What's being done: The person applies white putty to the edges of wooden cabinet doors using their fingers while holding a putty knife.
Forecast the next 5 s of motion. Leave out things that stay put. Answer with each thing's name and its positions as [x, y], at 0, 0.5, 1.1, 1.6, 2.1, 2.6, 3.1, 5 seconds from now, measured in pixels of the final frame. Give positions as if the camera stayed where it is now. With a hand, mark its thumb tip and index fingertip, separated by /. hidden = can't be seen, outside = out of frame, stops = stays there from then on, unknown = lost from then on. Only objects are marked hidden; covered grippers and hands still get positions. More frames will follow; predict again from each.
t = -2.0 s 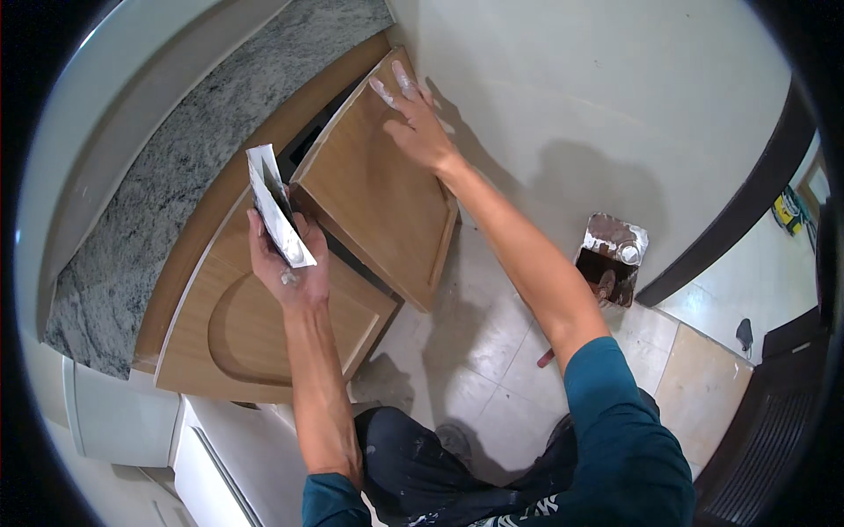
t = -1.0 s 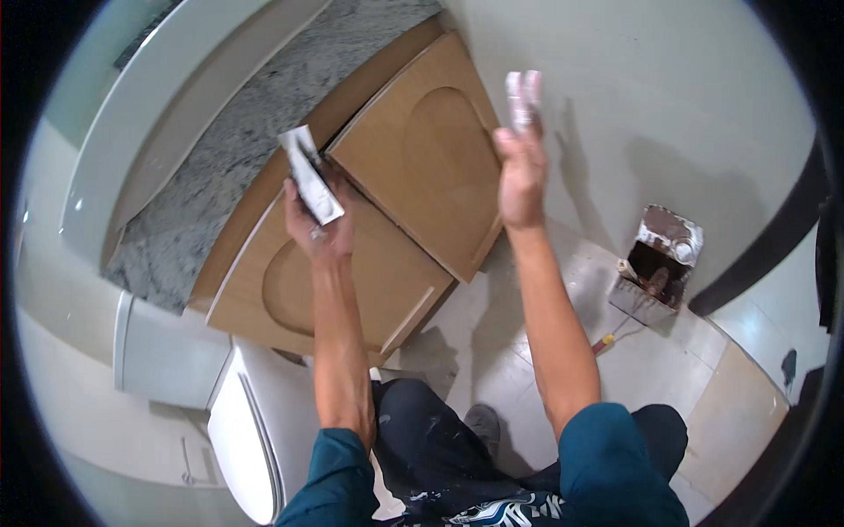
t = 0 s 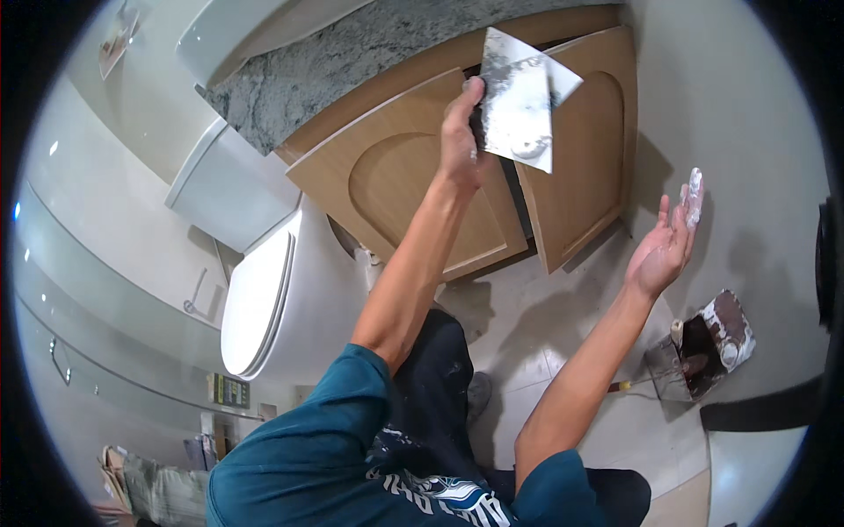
pair of putty-covered metal scrapers: [520, 103] [558, 105] [564, 107] [556, 92] [557, 91] [553, 89] [508, 97] [493, 98]
wooden cabinet door with arched panel: [580, 148] [540, 101] [568, 85] [567, 84] [569, 83] [565, 82] [587, 88] [585, 93]
left hand: [473, 80]/[505, 79] [528, 83]/[553, 110] [527, 71]/[545, 108] [517, 58]/[548, 83] [515, 63]/[542, 83] [511, 62]/[538, 81] [470, 81]/[498, 80] [457, 86]/[481, 79]
right hand: [685, 210]/[691, 182] [663, 153]/[659, 136] [636, 120]/[612, 69] [623, 119]/[579, 82] [633, 117]/[590, 75] [620, 108]/[585, 75] [655, 63]/[645, 50] [637, 47]/[626, 42]

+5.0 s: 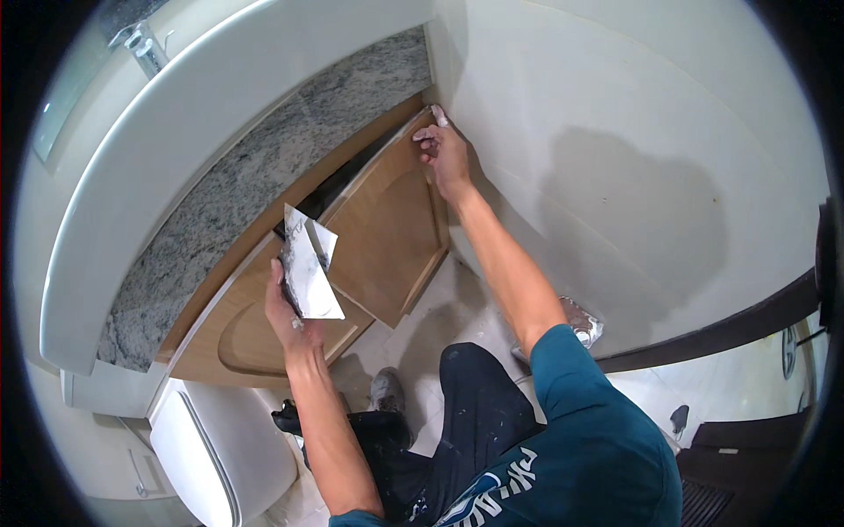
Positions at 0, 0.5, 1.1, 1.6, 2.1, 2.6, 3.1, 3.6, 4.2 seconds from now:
wooden cabinet door with arched panel: [388, 224] [391, 223] [392, 223] [392, 223] [390, 225] [388, 226] [387, 226] [391, 214] [368, 238]
right hand: [434, 127]/[423, 119] [435, 117]/[424, 120] [441, 132]/[432, 121] [434, 142]/[431, 119] [423, 157]/[419, 132] [407, 177]/[399, 148] [396, 193]/[384, 163] [352, 281]/[330, 228] [380, 230]/[383, 210]

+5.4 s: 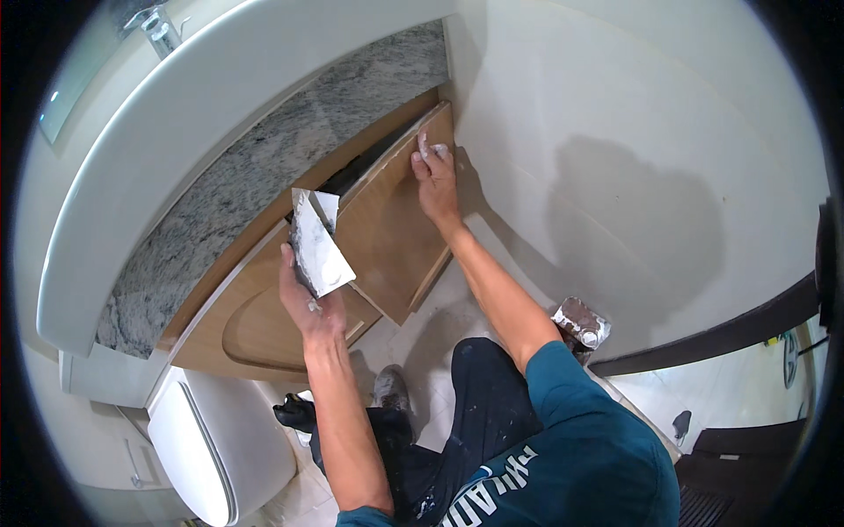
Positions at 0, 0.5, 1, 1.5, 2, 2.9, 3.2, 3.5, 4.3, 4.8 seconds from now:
pair of putty-covered metal scrapers: [316, 244] [314, 244] [294, 253] [290, 260] [312, 263] [343, 259] [335, 258] [357, 253] [369, 247] [367, 250]
wooden cabinet door with arched panel: [393, 221] [396, 220] [404, 215] [402, 221] [400, 225] [393, 220] [389, 237] [407, 227] [400, 196] [389, 186]
left hand: [283, 249]/[300, 227] [279, 250]/[297, 231] [272, 259]/[287, 239] [267, 262]/[284, 240] [275, 262]/[296, 242] [284, 259]/[309, 238] [282, 258]/[309, 239] [286, 255]/[311, 234] [325, 232]/[355, 234] [324, 234]/[354, 239]
right hand: [414, 157]/[420, 135] [385, 190]/[386, 163] [376, 268]/[372, 239] [432, 297]/[431, 275] [440, 322]/[439, 306] [441, 274]/[440, 264] [421, 293]/[422, 290] [449, 263]/[453, 259] [467, 241]/[458, 213] [431, 273]/[379, 267]

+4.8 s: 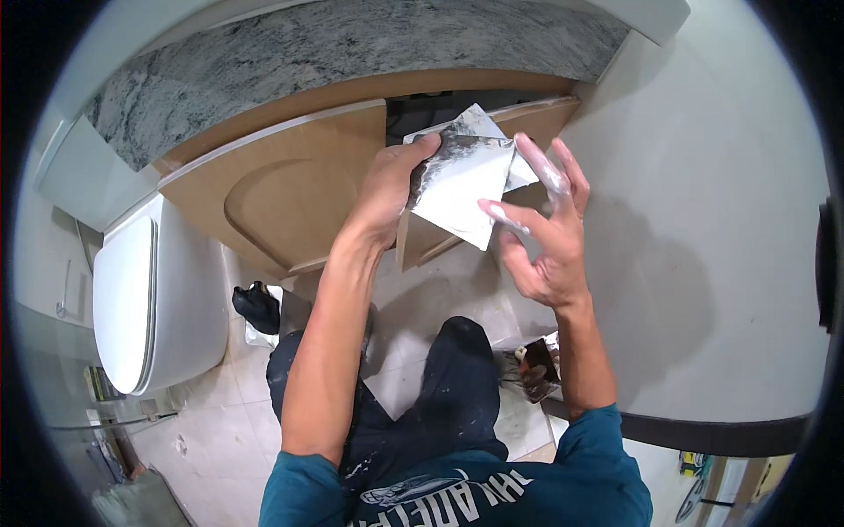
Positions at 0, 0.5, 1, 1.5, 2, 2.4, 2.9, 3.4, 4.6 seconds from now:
pair of putty-covered metal scrapers: [466, 178] [472, 177] [466, 179] [450, 175] [436, 176] [436, 178] [424, 172] [429, 173] [375, 161]
wooden cabinet door with arched panel: [527, 134] [530, 138] [521, 133] [525, 145] [513, 144] [506, 135] [502, 164] [509, 153] [474, 176]
left hand: [434, 137]/[456, 160] [438, 136]/[460, 157] [437, 136]/[458, 158] [412, 133]/[437, 143] [383, 135]/[413, 138] [381, 133]/[416, 134] [380, 131]/[412, 133] [379, 128]/[409, 129] [358, 130]/[378, 136]
right hand: [523, 236]/[490, 200] [538, 235]/[521, 198] [523, 210]/[497, 187] [504, 252]/[506, 238] [468, 233]/[477, 228] [471, 233]/[474, 229] [458, 246]/[460, 241] [486, 232]/[488, 225] [439, 248]/[440, 249]

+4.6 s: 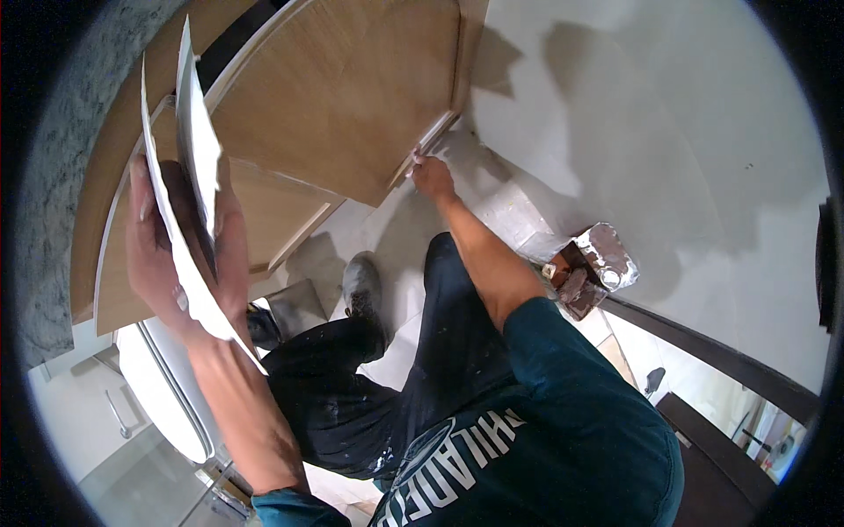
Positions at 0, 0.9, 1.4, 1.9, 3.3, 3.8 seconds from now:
pair of putty-covered metal scrapers: [187, 198] [271, 180] [275, 174] [279, 173] [285, 211] [290, 190]
wooden cabinet door with arched panel: [350, 99] [350, 130] [286, 249] [288, 250] [276, 276] [277, 256]
left hand: [138, 189]/[166, 168] [134, 164]/[178, 109] [151, 146]/[206, 104] [150, 143]/[206, 98] [115, 174]/[176, 100] [141, 164]/[204, 107]
right hand: [409, 165]/[411, 164] [401, 171]/[403, 155] [416, 157]/[419, 153] [392, 191]/[388, 186] [402, 178]/[404, 174] [422, 154]/[425, 154]

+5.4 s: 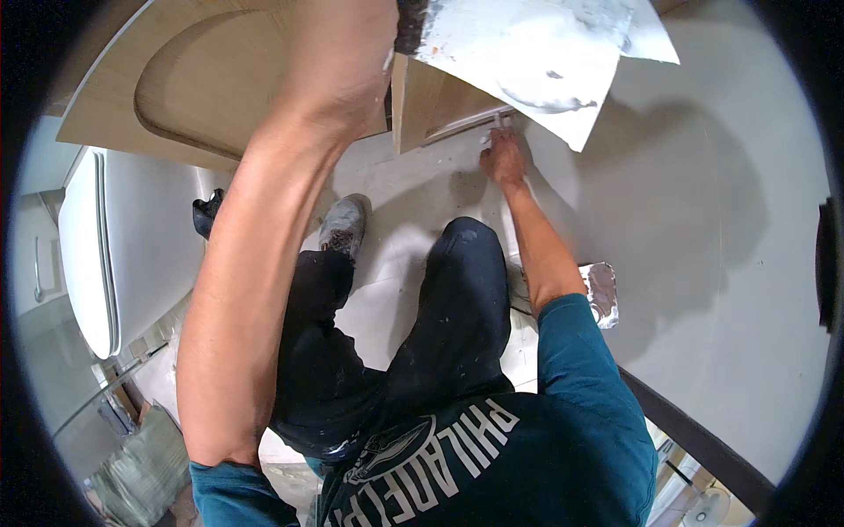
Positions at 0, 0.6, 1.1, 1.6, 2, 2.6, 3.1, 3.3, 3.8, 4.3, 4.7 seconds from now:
pair of putty-covered metal scrapers: [527, 53] [523, 56] [519, 69] [520, 75] [523, 74] [491, 66] [482, 68] [490, 68] [478, 62] [478, 60] [499, 56]
wooden cabinet door with arched panel: [442, 100] [463, 111] [445, 111] [447, 111] [468, 117] [465, 126] [463, 130] [469, 128] [457, 123] [474, 129] [447, 120]
right hand: [490, 152]/[494, 133] [489, 144]/[492, 135] [516, 120]/[524, 113] [516, 117]/[524, 112] [508, 122]/[517, 116] [471, 131]/[480, 125] [465, 138]/[473, 133] [465, 140]/[470, 136] [469, 139]/[476, 135] [469, 142]/[476, 134] [477, 151]/[479, 135]

